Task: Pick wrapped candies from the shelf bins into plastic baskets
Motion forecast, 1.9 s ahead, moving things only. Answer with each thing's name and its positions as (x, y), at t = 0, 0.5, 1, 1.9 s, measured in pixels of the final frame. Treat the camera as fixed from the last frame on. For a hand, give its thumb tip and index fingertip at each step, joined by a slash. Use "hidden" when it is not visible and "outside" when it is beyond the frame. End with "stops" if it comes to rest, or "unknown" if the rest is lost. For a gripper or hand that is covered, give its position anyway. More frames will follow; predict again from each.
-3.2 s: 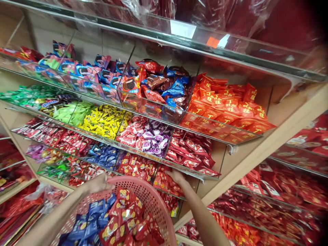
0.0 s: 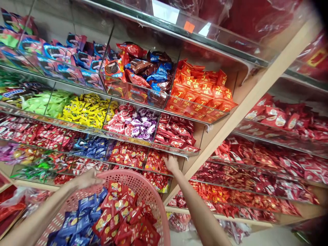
pink plastic basket: (108, 222) (102, 221) (98, 226) (93, 245)
handful of red-orange wrapped candies: hidden (163, 159) (163, 165) (154, 202)
left hand: (107, 183)/(104, 186) (103, 182)/(100, 185) (103, 181)/(97, 184) (103, 181)/(95, 182)
right hand: (165, 158)/(168, 154) (163, 156)/(165, 153) (165, 162)/(165, 162) (153, 209)/(155, 200)

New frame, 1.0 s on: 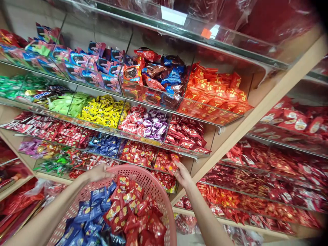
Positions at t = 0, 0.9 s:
pink plastic basket: (114, 217) (109, 235)
handful of red-orange wrapped candies: (173, 165) (165, 199)
right hand: (174, 162)/(174, 161) (165, 206)/(166, 198)

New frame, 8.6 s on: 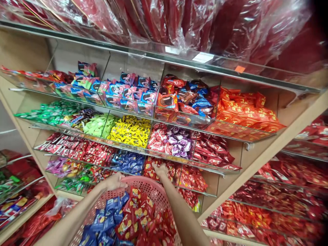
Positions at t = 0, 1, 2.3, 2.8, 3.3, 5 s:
pink plastic basket: (128, 224) (114, 227) outside outside outside (111, 225)
handful of red and gold wrapped candies: (157, 165) (155, 164) (145, 206) hidden hidden hidden
left hand: (128, 188)/(123, 188) (121, 185)/(115, 186) (120, 193)/(114, 191) (118, 195)/(113, 194) (118, 195)/(115, 195) (115, 191)/(109, 191)
right hand: (153, 163)/(162, 165) (152, 162)/(157, 164) (144, 201)/(145, 207) (145, 198)/(148, 200) (118, 210)/(116, 203) (161, 161)/(163, 160)

